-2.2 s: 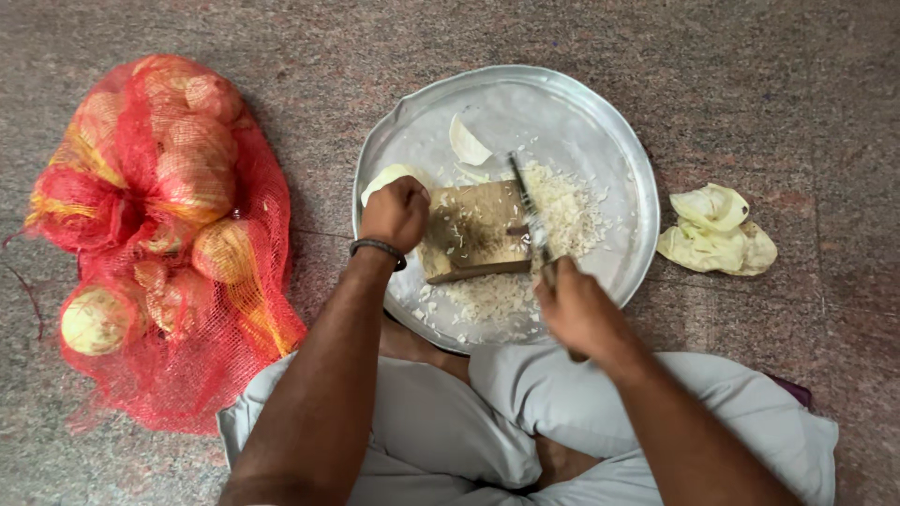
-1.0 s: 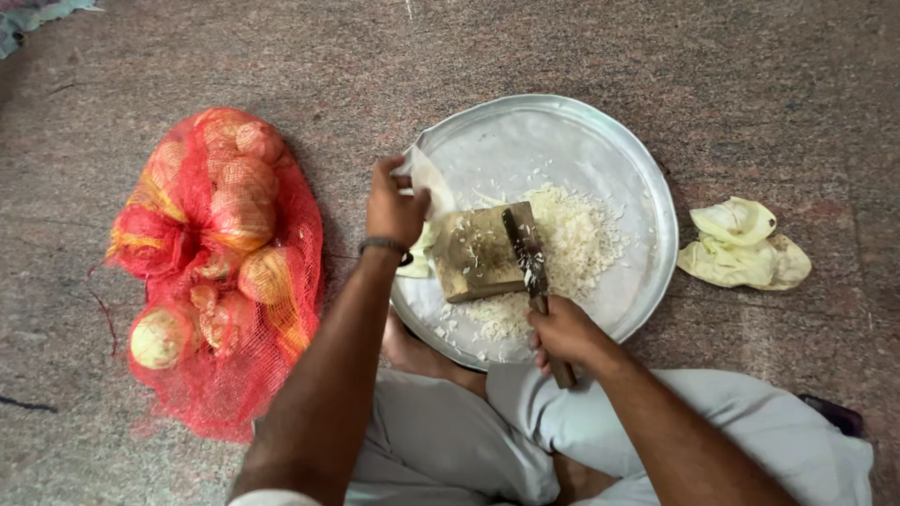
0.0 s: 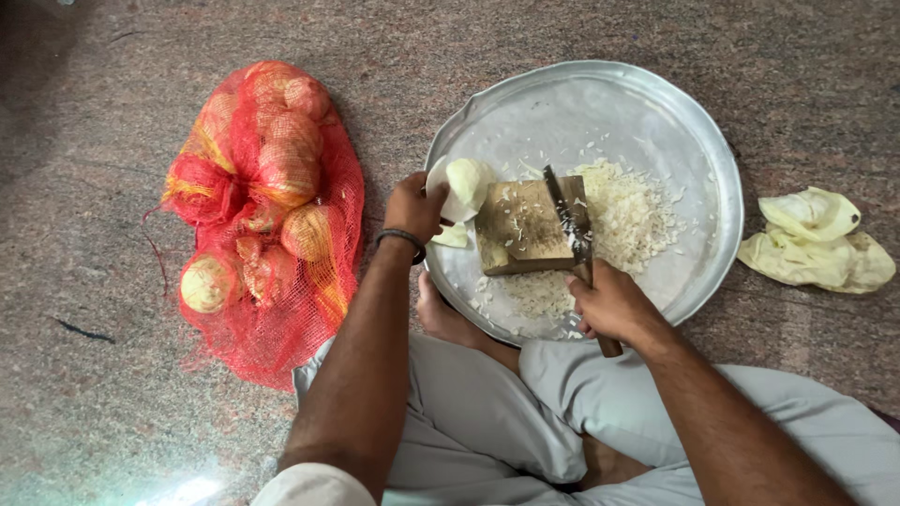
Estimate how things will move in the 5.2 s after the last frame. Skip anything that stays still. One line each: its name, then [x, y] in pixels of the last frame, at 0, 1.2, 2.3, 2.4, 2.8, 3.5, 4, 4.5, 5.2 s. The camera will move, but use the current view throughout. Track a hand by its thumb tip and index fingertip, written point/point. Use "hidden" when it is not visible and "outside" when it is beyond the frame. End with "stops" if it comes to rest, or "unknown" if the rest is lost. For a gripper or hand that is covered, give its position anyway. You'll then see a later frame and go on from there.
knife with wooden handle: [579, 250] [594, 241] [586, 240] [584, 239] [581, 241] [584, 237] [573, 248] [578, 264] [566, 265]
white cabbage leaf piece: [450, 194] [496, 196] [538, 232] [543, 232] [532, 229] [543, 234] [537, 209] [536, 214] [537, 221]
left hand: [444, 189]/[444, 188] [483, 194]/[494, 174] [517, 233]/[530, 210] [523, 223]/[544, 205] [508, 218]/[509, 189] [536, 255]/[545, 238] [526, 229]/[525, 210] [517, 212]/[522, 211] [523, 213]/[532, 214]
right hand: [569, 280]/[578, 288] [583, 267]/[590, 277] [577, 265]/[592, 274] [577, 265]/[592, 273] [576, 268]/[594, 273] [576, 265]/[595, 266] [575, 284]/[592, 277] [587, 301]/[605, 280] [580, 312]/[599, 283]

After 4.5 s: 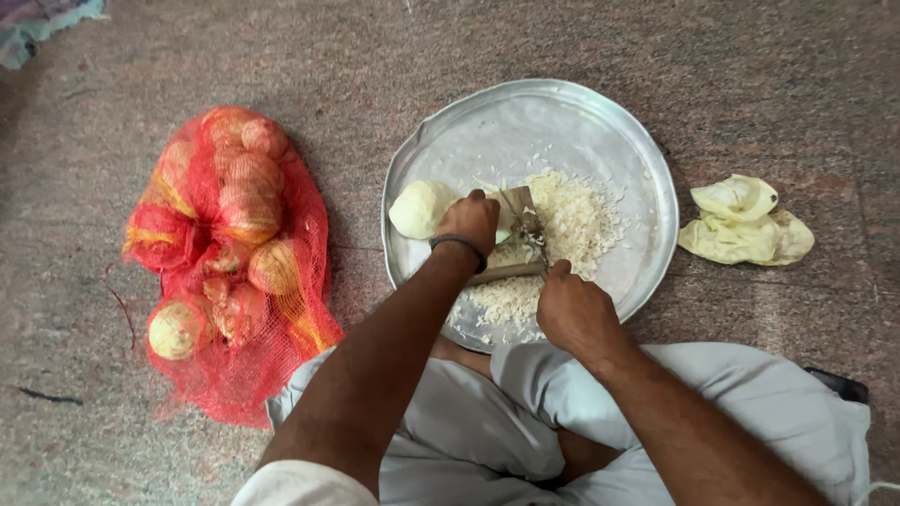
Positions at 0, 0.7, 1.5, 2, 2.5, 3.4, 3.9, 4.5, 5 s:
knife with wooden handle: [544, 261] [533, 264] [531, 267] [531, 265] [525, 262] [527, 263] [521, 261] stops
right hand: [556, 296]/[571, 275] [552, 307]/[566, 278] [542, 305]/[555, 283] [536, 307]/[548, 296] [539, 301]/[553, 282] [530, 300]/[541, 300] [536, 299]/[551, 270] [531, 299]/[547, 284] [534, 303]/[548, 279]

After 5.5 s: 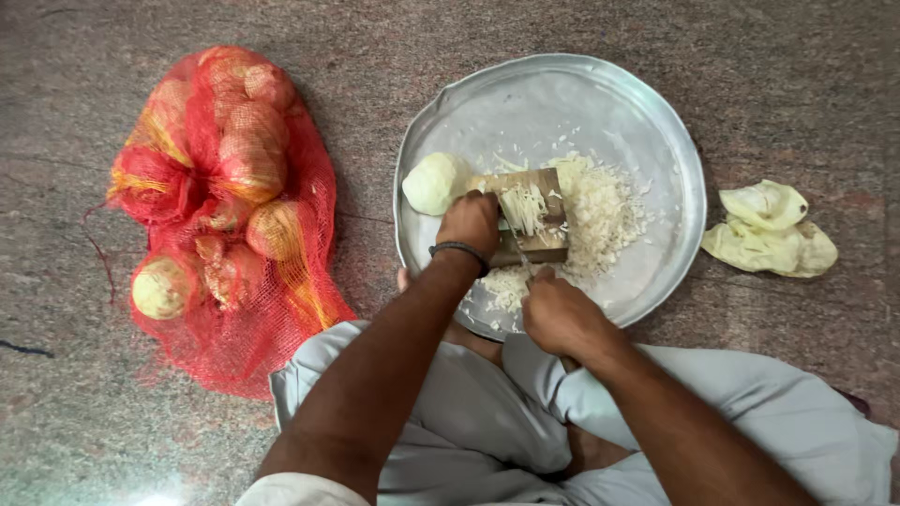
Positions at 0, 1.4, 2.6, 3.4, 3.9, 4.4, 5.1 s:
knife with wooden handle: [525, 261] [572, 234] [547, 246] [534, 256] [538, 254] [533, 253] [542, 251]
left hand: [487, 221]/[490, 216] [496, 221]/[489, 217] [506, 219]/[497, 202] [494, 210]/[494, 204] [500, 210]/[499, 206] [503, 213]/[497, 207] [491, 231]/[493, 212]
right hand: [532, 305]/[552, 278] [562, 264]/[574, 276] [546, 276]/[565, 267] [548, 301]/[568, 266] [540, 301]/[561, 267] [535, 300]/[556, 270] [538, 286]/[552, 283]

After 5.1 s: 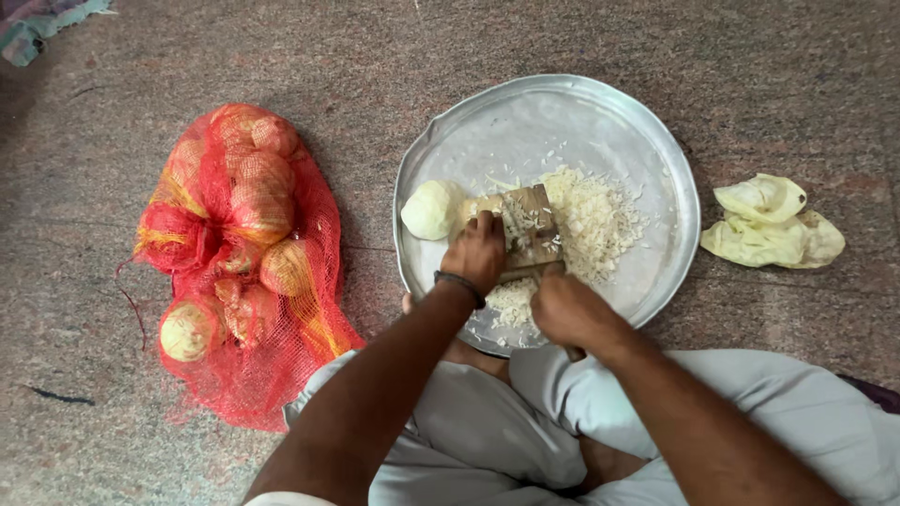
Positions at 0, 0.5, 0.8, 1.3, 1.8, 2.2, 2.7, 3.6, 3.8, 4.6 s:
knife with wooden handle: [540, 261] [541, 260] [539, 260] [534, 260] [529, 272] [520, 271] [522, 271] [524, 273] [518, 277] [515, 273]
left hand: [489, 246]/[490, 227] [497, 235]/[487, 226] [494, 235]/[491, 226] [488, 237]/[492, 230] [491, 227]/[487, 224] [493, 230]/[488, 225] [488, 227]/[485, 226] [484, 233]/[484, 232] stops
right hand: [538, 297]/[554, 292] [546, 289]/[565, 270] [542, 288]/[564, 264] [545, 294]/[562, 274] [535, 313]/[546, 295] [532, 309]/[549, 278] [526, 308]/[546, 290] [537, 309]/[551, 293] [527, 312]/[544, 291] [532, 312]/[549, 282]

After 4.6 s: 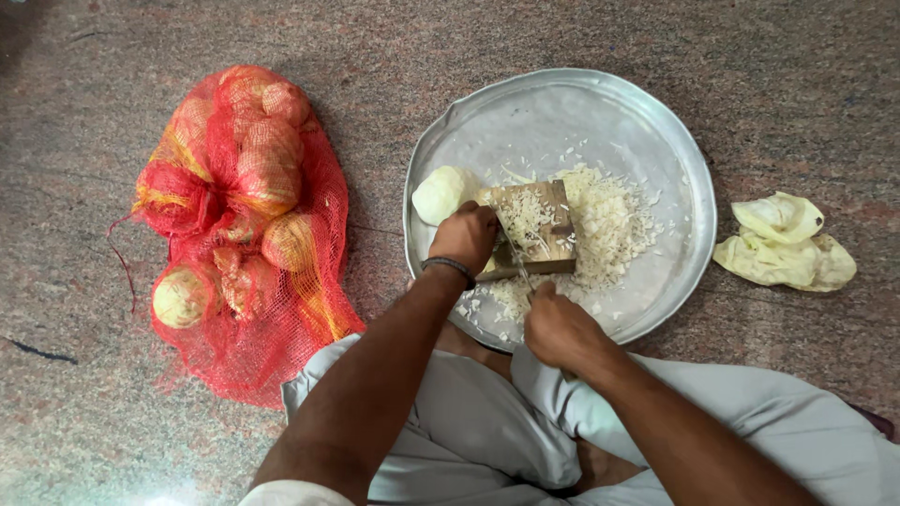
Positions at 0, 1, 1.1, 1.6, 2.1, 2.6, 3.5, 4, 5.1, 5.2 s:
knife with wooden handle: [523, 273] [520, 275] [536, 271] [572, 272] [568, 282] [586, 268] [546, 268] [587, 249] [530, 260] [527, 260]
peeled cabbage half: [444, 194] [444, 194] [444, 194] [444, 194] [458, 191] [454, 196] [466, 180] [517, 215] stops
left hand: [491, 225]/[492, 225] [469, 193]/[458, 200] [465, 194]/[452, 205] [451, 205]/[452, 189] [444, 200]/[417, 174] [463, 229]/[426, 183] [408, 170]/[474, 182] [509, 251]/[487, 183] [515, 244]/[508, 183] [517, 241]/[510, 182]
right hand: [537, 314]/[556, 285] [523, 310]/[542, 308] [541, 304]/[551, 301] [572, 297]/[577, 307] [560, 301]/[557, 317] [576, 290]/[581, 306] [553, 300]/[563, 287] [575, 283]/[597, 282] [526, 298]/[554, 275] [528, 303]/[561, 277]

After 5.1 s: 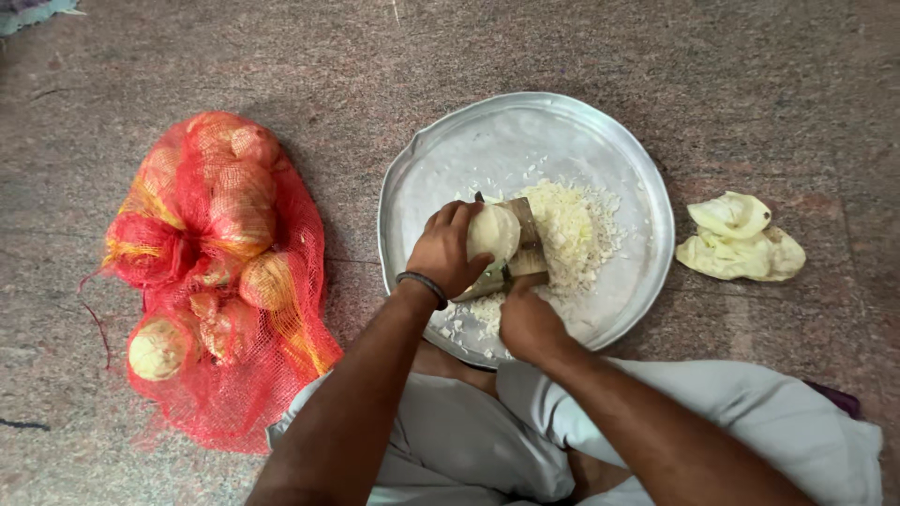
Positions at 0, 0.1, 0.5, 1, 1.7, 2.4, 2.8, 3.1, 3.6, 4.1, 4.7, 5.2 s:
knife with wooden handle: [505, 275] [502, 276] [502, 280] [502, 271] [558, 257] [546, 256] [543, 261] [550, 254] [545, 270] [540, 265] [512, 271] [498, 268]
peeled cabbage half: [487, 235] [485, 235] [486, 238] [403, 189] [414, 192] stops
cabbage wedge: hidden hidden hidden [496, 229] [496, 229] [487, 230] [504, 224] [505, 223] [502, 224] [501, 226] [501, 224] [460, 233]
left hand: [488, 262]/[476, 205] [489, 259]/[477, 204] [489, 267]/[475, 209] [418, 197]/[380, 160] [478, 199]/[465, 155] [479, 241]/[471, 203] [510, 230]/[503, 194] [510, 230]/[502, 195] [506, 232]/[499, 199] [506, 232]/[499, 198] [501, 235]/[494, 203] [464, 227]/[437, 207]
right hand: [505, 313]/[530, 288] [507, 317]/[536, 289] [511, 315]/[525, 292] [507, 304]/[521, 293] [554, 284]/[569, 283] [544, 289]/[558, 280] [536, 288]/[545, 292] [540, 280]/[552, 282] [535, 295]/[539, 305] [536, 296]/[544, 299] [517, 308]/[521, 311] [503, 301]/[520, 285]

